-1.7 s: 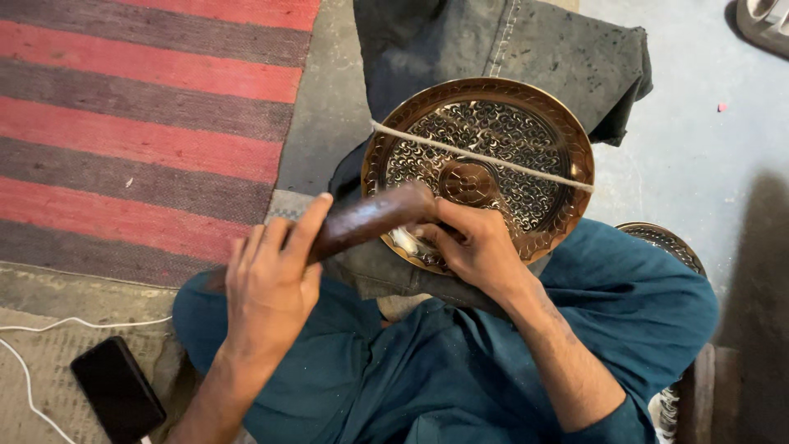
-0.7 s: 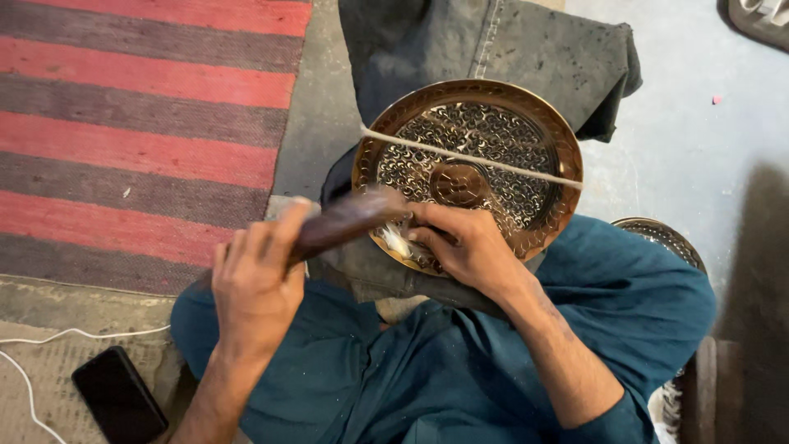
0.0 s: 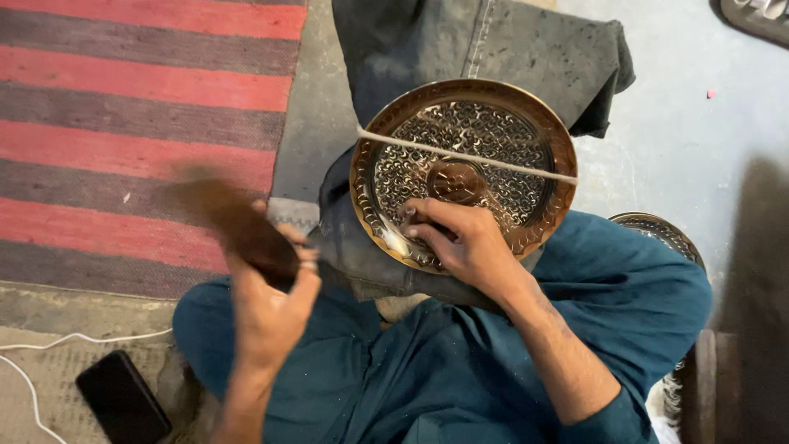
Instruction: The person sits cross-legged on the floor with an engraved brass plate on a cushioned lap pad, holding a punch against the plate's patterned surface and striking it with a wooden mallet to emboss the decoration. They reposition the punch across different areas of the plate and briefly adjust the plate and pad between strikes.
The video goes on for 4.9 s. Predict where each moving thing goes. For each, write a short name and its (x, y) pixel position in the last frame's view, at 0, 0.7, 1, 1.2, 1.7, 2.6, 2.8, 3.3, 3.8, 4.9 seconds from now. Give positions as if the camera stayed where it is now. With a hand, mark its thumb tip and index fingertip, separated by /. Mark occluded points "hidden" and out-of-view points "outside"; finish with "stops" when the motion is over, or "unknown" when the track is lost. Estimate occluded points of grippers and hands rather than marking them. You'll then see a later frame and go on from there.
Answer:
wooden mallet: (247, 232) (308, 221) (316, 236) (261, 243) (317, 238) (312, 234) (293, 230) (317, 236) (330, 247) (312, 239)
left hand: (315, 258)/(277, 208) (304, 261)/(302, 196) (301, 268)/(305, 206) (306, 270)/(269, 222) (312, 277)/(291, 216) (312, 269)/(294, 206) (309, 269)/(295, 210) (313, 264)/(286, 212) (316, 275)/(311, 222) (319, 276)/(305, 217)

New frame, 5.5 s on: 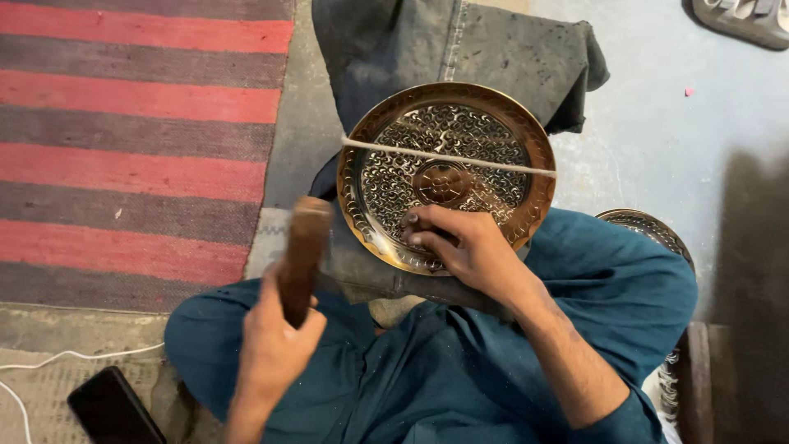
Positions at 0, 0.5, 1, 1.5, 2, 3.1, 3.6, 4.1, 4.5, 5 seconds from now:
wooden mallet: (302, 265) (320, 244) (317, 247) (295, 241) (321, 250) (207, 308) (319, 260) (331, 247) (318, 243) (326, 250)
left hand: (314, 303)/(288, 258) (315, 286)/(291, 221) (310, 278)/(303, 218) (313, 276)/(297, 220) (311, 270)/(292, 221) (315, 309)/(264, 264) (320, 304)/(293, 243) (315, 283)/(314, 219) (313, 279)/(301, 220) (318, 272)/(305, 215)

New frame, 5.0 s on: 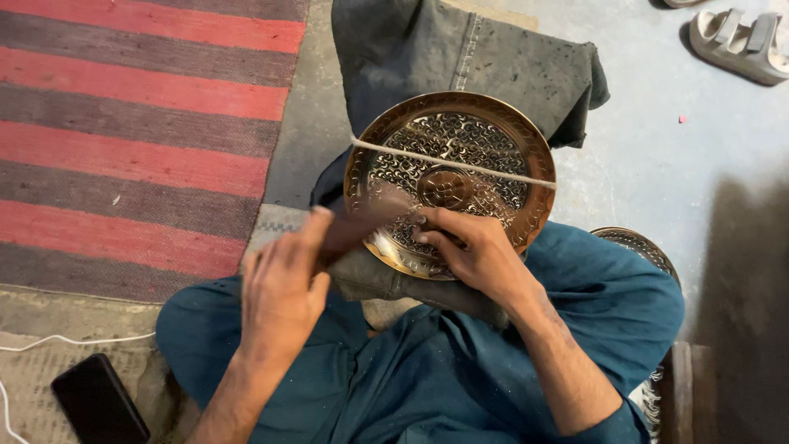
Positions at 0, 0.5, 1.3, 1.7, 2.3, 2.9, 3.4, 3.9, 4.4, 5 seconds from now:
wooden mallet: (330, 244) (330, 243) (294, 222) (256, 243) (338, 263) (344, 241) (331, 246) (332, 233) (330, 241) (326, 241)
small metal punch: (419, 222) (422, 221) (423, 223) (453, 204) (430, 219) stops
left hand: (321, 267)/(313, 208) (316, 268)/(317, 208) (315, 264)/(295, 209) (318, 281)/(291, 243) (335, 311)/(315, 244) (321, 273)/(326, 211) (316, 262)/(325, 207) (323, 263)/(321, 206) (320, 259)/(322, 204) (314, 264)/(323, 206)
right hand: (422, 237)/(417, 213) (425, 238)/(417, 212) (426, 237)/(420, 211) (446, 219)/(442, 199) (428, 235)/(427, 212) stops

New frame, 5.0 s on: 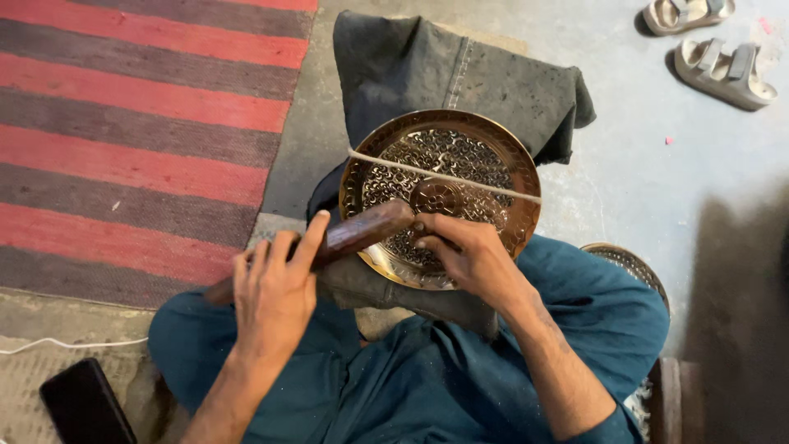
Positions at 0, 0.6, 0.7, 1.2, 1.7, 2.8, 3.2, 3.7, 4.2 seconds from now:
wooden mallet: (320, 249) (314, 258) (304, 289) (350, 334) stops
small metal punch: (418, 228) (451, 215) (491, 217) (596, 209) (548, 213) (564, 143) (572, 109) hidden hidden
gray cloth-covered pad: (445, 137) (445, 137) (445, 137) (445, 137) (445, 137) (445, 137) (445, 137) (442, 150) (441, 157)
left hand: (308, 272)/(318, 215) (302, 304)/(287, 248) (318, 334)/(293, 284) (328, 298)/(314, 259) (352, 241)/(335, 209) (336, 130)/(348, 144) (366, 137)/(367, 129) (371, 135)/(372, 132) (364, 140)/(367, 137)
right hand: (421, 244)/(415, 224) (457, 222)/(455, 204) (504, 222)/(507, 205) (622, 192)/(617, 188) (542, 225)/(538, 202) (565, 180)/(550, 211) (602, 69)/(579, 97) (480, 31)/(476, 20) (478, 40)/(477, 35)

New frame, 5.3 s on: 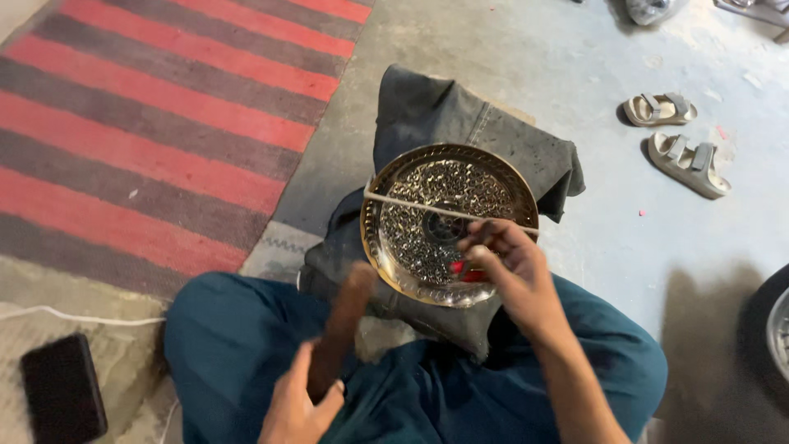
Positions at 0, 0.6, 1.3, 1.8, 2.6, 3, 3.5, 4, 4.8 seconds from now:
wooden mallet: (338, 333) (308, 288) (340, 263) (333, 258) (329, 254) (337, 243) (326, 251) (334, 234) (339, 237)
small metal punch: (469, 253) (430, 234) (428, 245) hidden hidden (427, 238) (426, 245) (427, 238) (521, 132)
left hand: (342, 381)/(323, 335) (362, 297)/(348, 270) (323, 295)/(327, 236) (316, 274)/(339, 220) (314, 266)/(335, 219) (314, 262)/(337, 215) (317, 262)/(336, 214) (315, 260)/(319, 204) (335, 287)/(320, 222)
right hand: (474, 250)/(471, 230) (425, 248)/(421, 231) (424, 248)/(425, 230) (424, 248)/(425, 231) (424, 247)/(425, 227) (427, 247)/(425, 231) (427, 248)/(424, 227) (427, 245)/(421, 230) (526, 122)/(529, 110)

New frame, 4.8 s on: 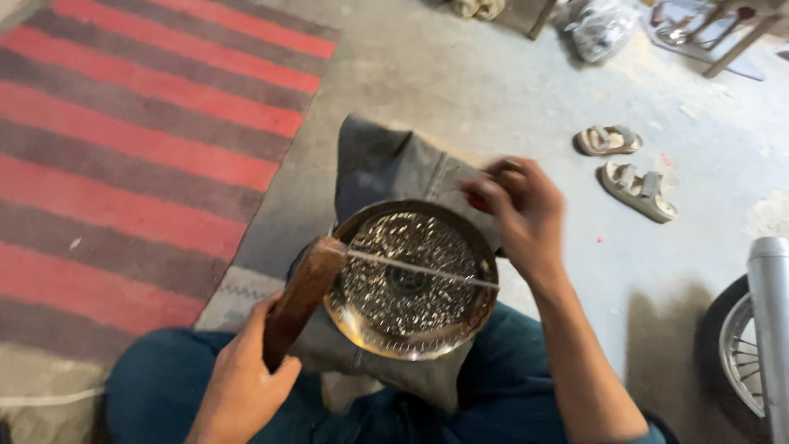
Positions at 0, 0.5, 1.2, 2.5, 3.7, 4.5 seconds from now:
wooden mallet: (300, 302) (312, 225) (342, 124) (354, 117) (204, 365) (208, 368)
small metal punch: (481, 191) (452, 149) (444, 150) (452, 149) (423, 295) (383, 309)
left hand: (297, 354)/(279, 285) (297, 275)/(288, 200) (333, 146)/(374, 79) (343, 122)/(400, 71) (211, 408)/(176, 369) (227, 422)/(190, 373)
right hand: (486, 182)/(488, 169) (454, 146)/(454, 135) (441, 162)/(443, 149) (453, 151)/(454, 143) (423, 314)/(416, 294) (384, 325)/(378, 303)

